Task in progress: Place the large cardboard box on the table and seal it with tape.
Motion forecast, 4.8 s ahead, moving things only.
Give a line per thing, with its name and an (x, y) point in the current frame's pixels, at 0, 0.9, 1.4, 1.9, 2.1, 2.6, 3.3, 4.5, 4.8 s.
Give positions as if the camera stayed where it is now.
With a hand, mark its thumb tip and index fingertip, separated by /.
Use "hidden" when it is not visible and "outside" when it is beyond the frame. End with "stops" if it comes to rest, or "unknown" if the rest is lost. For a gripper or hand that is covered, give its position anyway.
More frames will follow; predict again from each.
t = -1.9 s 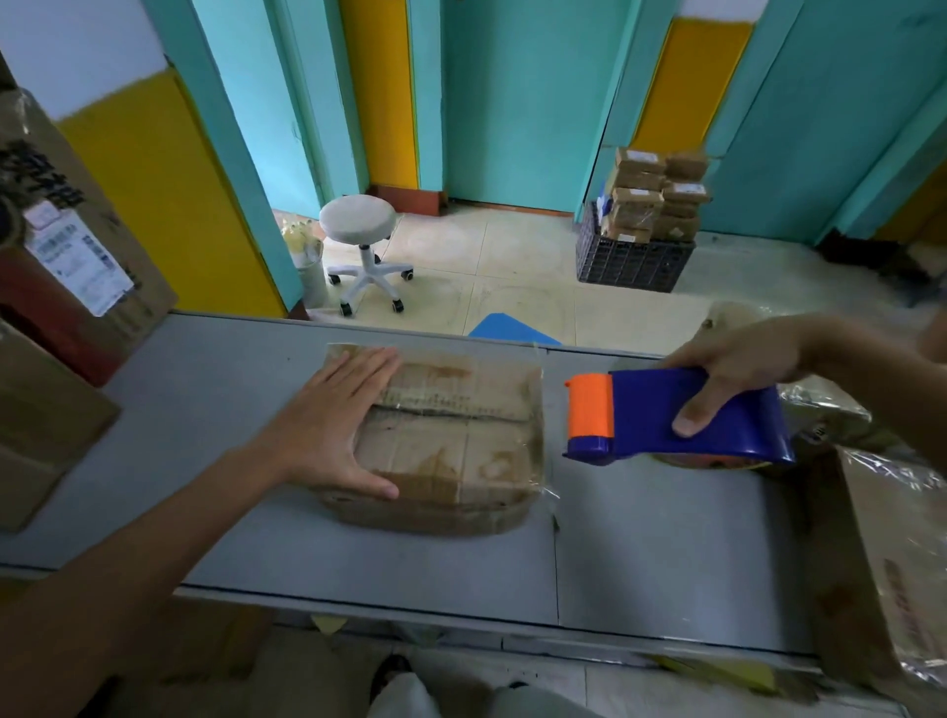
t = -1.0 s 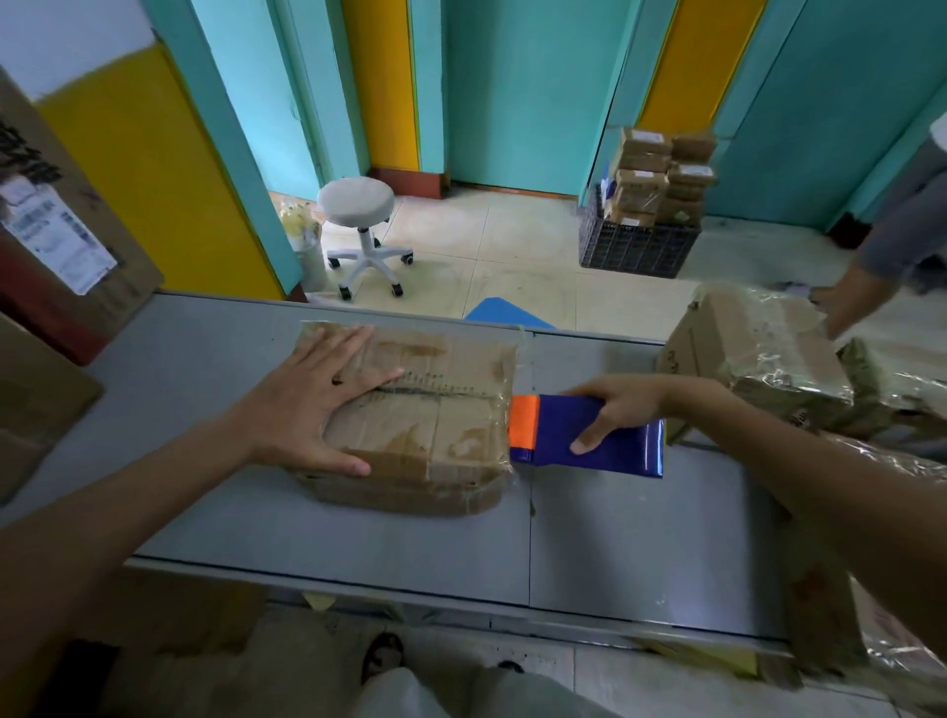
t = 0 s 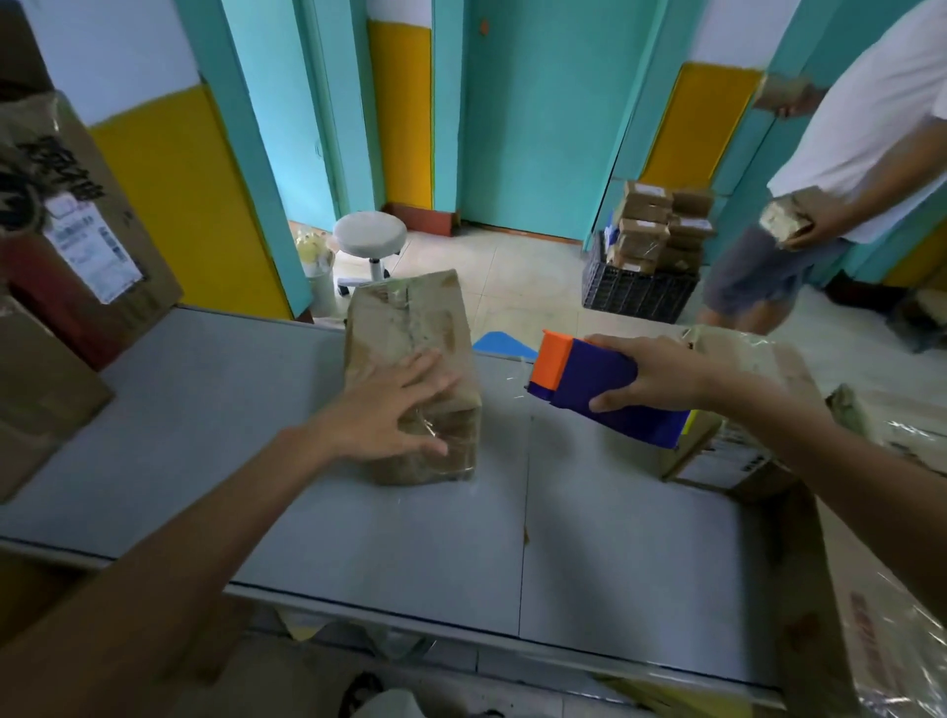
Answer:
blue and orange tape dispenser: (610, 391) (510, 360) (467, 392) (399, 385) (382, 389) (378, 400) (389, 400) (527, 409) (528, 408)
left hand: (452, 450)/(456, 358) (428, 445)/(444, 394) (363, 338)/(391, 327) (310, 351)/(349, 345) (298, 350)/(339, 353) (313, 356)/(329, 369) (318, 372)/(327, 373) (333, 416)/(321, 413) (410, 390)/(425, 359)
right hand: (584, 398)/(581, 334) (489, 370)/(479, 323) (453, 411)/(440, 351) (395, 402)/(372, 353) (375, 405)/(366, 360) (366, 422)/(365, 376) (368, 424)/(378, 387) (507, 422)/(505, 408) (509, 429)/(503, 410)

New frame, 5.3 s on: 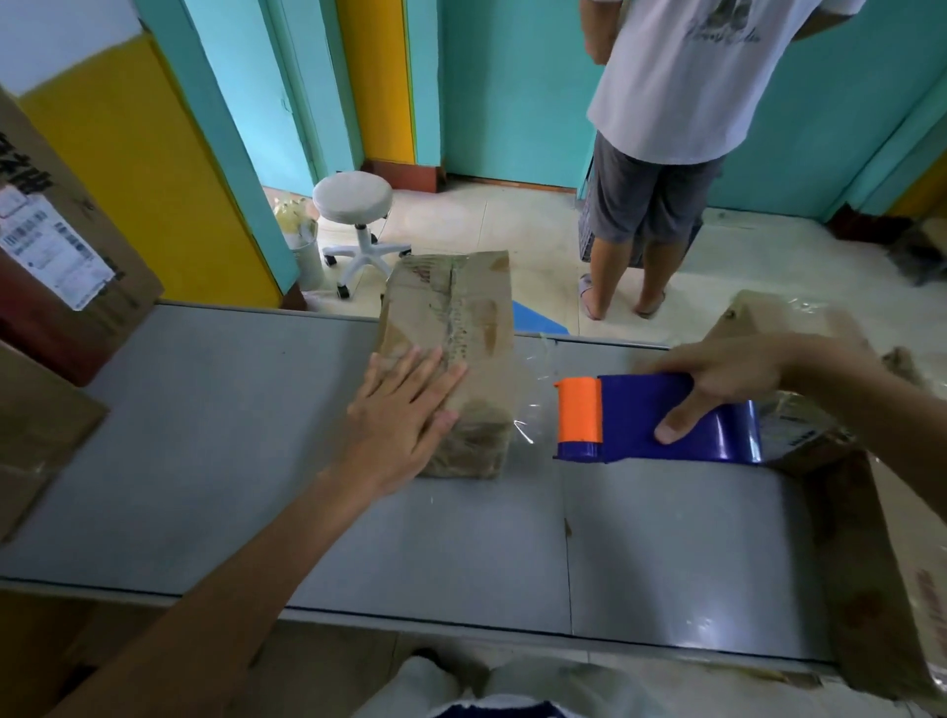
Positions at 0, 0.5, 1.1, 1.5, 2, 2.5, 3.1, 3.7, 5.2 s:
large taped cardboard box: (448, 364) (444, 366) (452, 368) (434, 372) (434, 370) (418, 367) (429, 414) (417, 440) (417, 440)
blue and orange tape dispenser: (657, 419) (590, 441) (569, 343) (544, 372) (543, 376) (543, 407) (558, 399) (520, 418) (651, 519)
left hand: (454, 401)/(456, 368) (450, 411)/(453, 373) (409, 359)/(405, 314) (392, 416)/(395, 371) (393, 429)/(407, 379) (487, 389)/(411, 336) (413, 383)/(383, 351) (437, 320)/(465, 339) (294, 435)/(287, 462)
right hand: (665, 452)/(634, 416) (577, 461)/(542, 413) (544, 352)/(595, 285) (490, 419)/(584, 335) (485, 417)/(589, 335) (528, 411)/(551, 370) (551, 407)/(558, 350) (511, 434)/(503, 337) (638, 566)/(596, 482)

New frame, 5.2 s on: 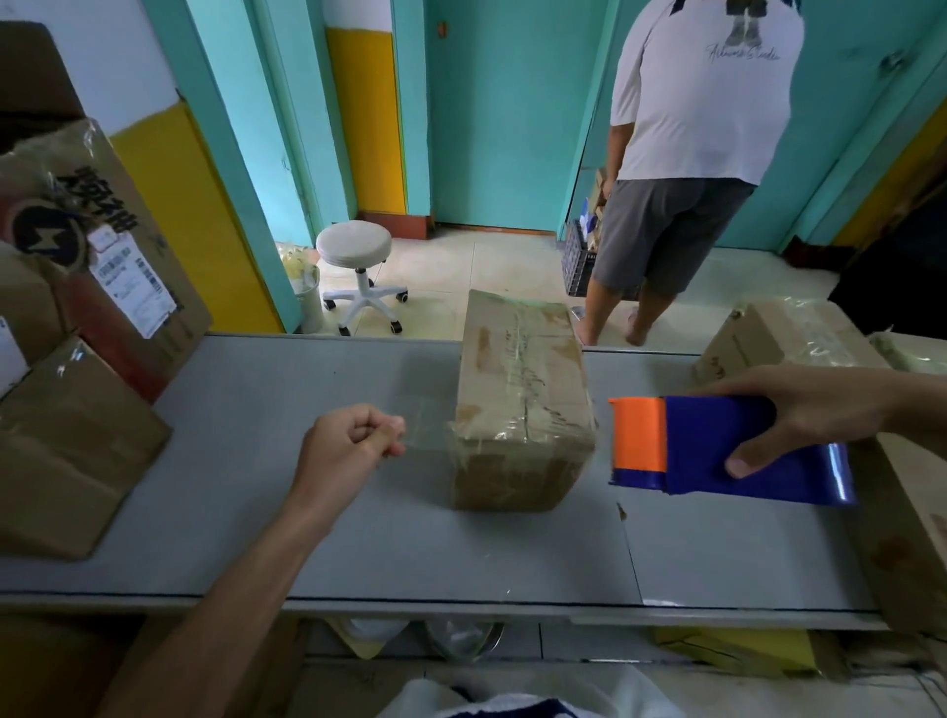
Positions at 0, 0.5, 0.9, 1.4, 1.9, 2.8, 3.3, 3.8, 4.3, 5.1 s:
large taped cardboard box: (521, 401) (521, 401) (521, 401) (534, 387) (535, 381) (532, 383) (535, 385) (520, 389) (518, 392) (512, 387)
blue and orange tape dispenser: (728, 449) (738, 449) (709, 449) (732, 453) (657, 472) (701, 458) (727, 490) (733, 480) (733, 480) (723, 489)
left hand: (393, 420)/(397, 440) (437, 424)/(432, 459) (403, 416)/(398, 427) (549, 429)/(550, 397) (558, 427)/(549, 405) (554, 416)/(539, 374) (486, 376)/(495, 369) (491, 443)/(465, 421) (459, 437)/(464, 421) (462, 439)/(455, 419)
right hand: (730, 478)/(673, 430) (727, 483)/(692, 441) (699, 466)/(671, 444) (745, 475)/(693, 442) (652, 484)/(610, 458) (675, 462)/(673, 455) (692, 468)/(701, 425) (560, 439)/(557, 407) (571, 445)/(566, 404) (681, 466)/(718, 468)

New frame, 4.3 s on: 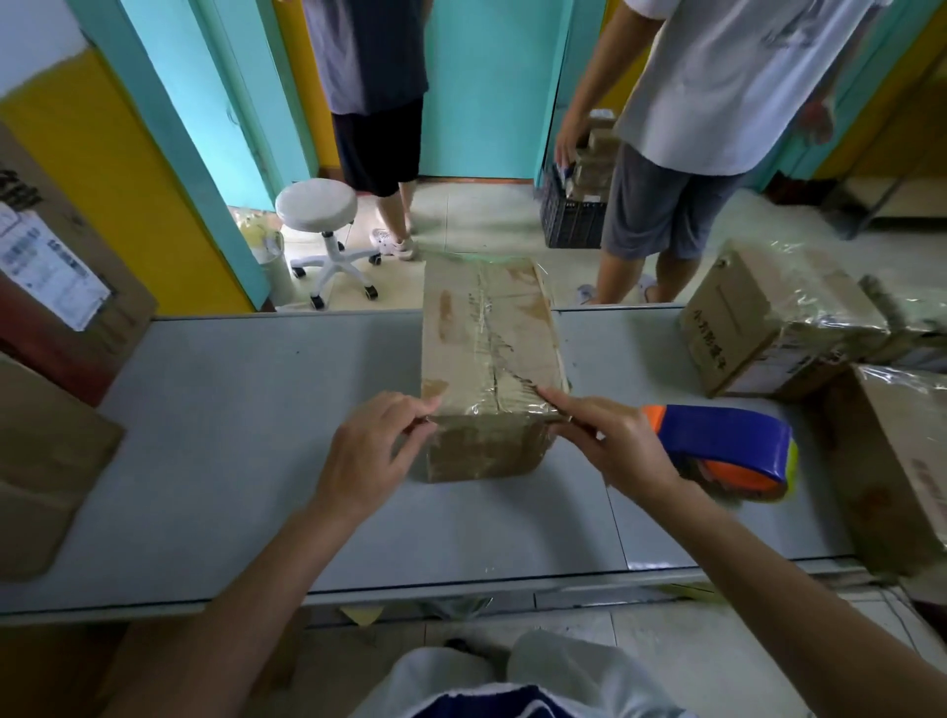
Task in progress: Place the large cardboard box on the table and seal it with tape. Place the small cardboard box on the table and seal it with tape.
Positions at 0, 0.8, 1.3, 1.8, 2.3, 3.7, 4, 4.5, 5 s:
large taped cardboard box: (491, 367) (485, 362) (480, 364) (415, 379) (410, 380) (875, 494) (897, 499) (930, 494) (939, 517)
blue and orange tape dispenser: (721, 449) (710, 447) (692, 363) (557, 395) (570, 385) stops
left hand: (430, 420)/(435, 402) (433, 423)/(425, 400) (433, 417)/(408, 403) (363, 447)/(329, 400) (381, 456)/(344, 359) (933, 600)/(806, 447) outside/(832, 446) outside/(891, 453) (739, 493)/(635, 415)
right hand: (552, 420)/(545, 374) (667, 427)/(705, 425) (634, 340)/(681, 340) (523, 367)/(561, 368) (454, 379)/(457, 303) (907, 436)/(882, 394) (908, 447)/(885, 411) outside/(936, 409) (799, 363)/(813, 288)

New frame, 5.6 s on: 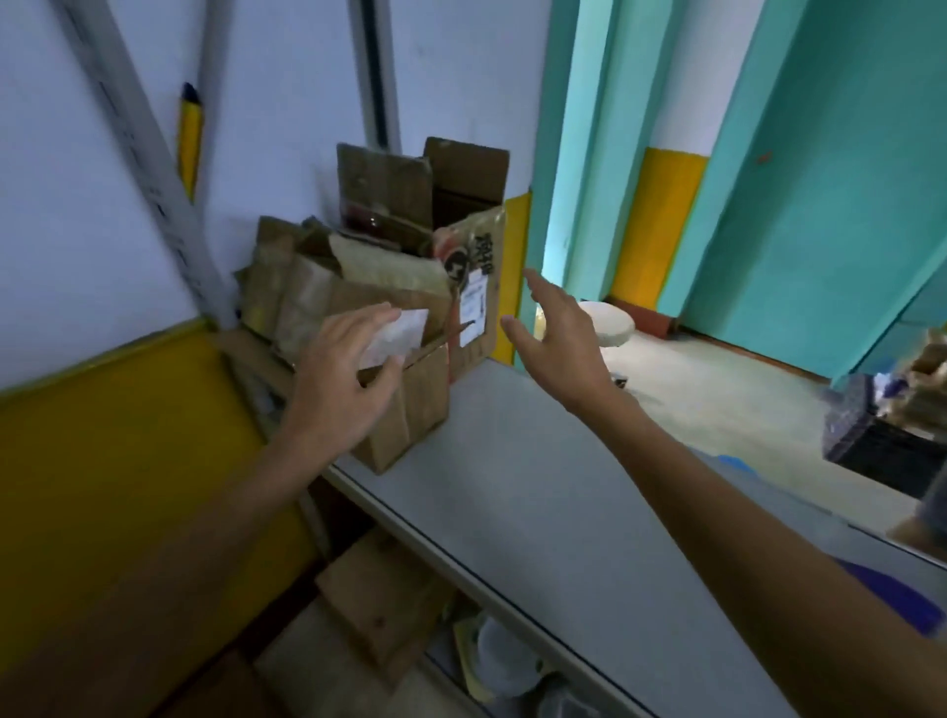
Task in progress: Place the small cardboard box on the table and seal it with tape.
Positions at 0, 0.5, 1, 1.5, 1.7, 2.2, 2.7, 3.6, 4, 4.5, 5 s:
blue and orange tape dispenser: (888, 597) (888, 597) (888, 597) (888, 597) (888, 597) (817, 592) (870, 595) (684, 376) (688, 357) (700, 371) (685, 378)
small cardboard box with white label: (370, 308) (376, 331) (390, 236) (594, 408) (602, 491) (595, 477) (632, 498) (661, 502) stops
left hand: (399, 351)/(397, 311) (338, 311)/(272, 232) (356, 275)/(257, 105) (583, 369)/(566, 323) (588, 447)/(571, 438) (636, 474)/(590, 441) (606, 499)/(626, 436) (654, 341)/(653, 357) (613, 325)/(645, 351) (620, 358)/(632, 381) (610, 381)/(619, 392)
right hand: (504, 311)/(527, 260) (365, 279)/(398, 245) (364, 193)/(383, 153) (643, 353)/(648, 320) (621, 488)/(639, 455) (802, 534)/(841, 547) (816, 546)/(865, 567) (678, 385)/(677, 379) (673, 349)/(669, 348) (681, 351)/(682, 353) (682, 371)/(671, 380)

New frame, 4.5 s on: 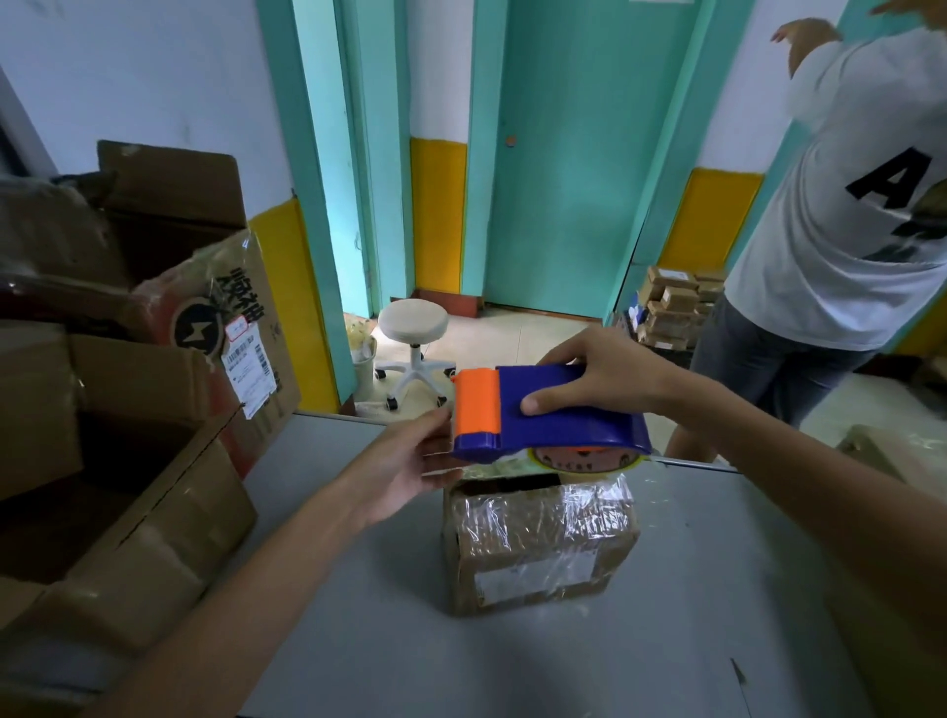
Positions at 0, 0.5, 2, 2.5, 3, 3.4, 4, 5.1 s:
blue and orange tape dispenser: (550, 417) (539, 431) (564, 452) (612, 442) (645, 412) (613, 445) (614, 451) (742, 477)
left hand: (456, 410)/(476, 426) (451, 430)/(465, 441) (458, 447)/(468, 445) (447, 453)/(458, 477) (396, 445)/(406, 466) (397, 487)/(404, 510) (438, 485)/(403, 464) (551, 557)/(531, 456)
right hand: (523, 397)/(518, 382) (534, 430)/(516, 416) (597, 484)/(523, 449) (629, 466)/(564, 447) (666, 430)/(608, 421) (627, 462)/(590, 460) (621, 478)/(589, 464) (755, 494)/(706, 483)

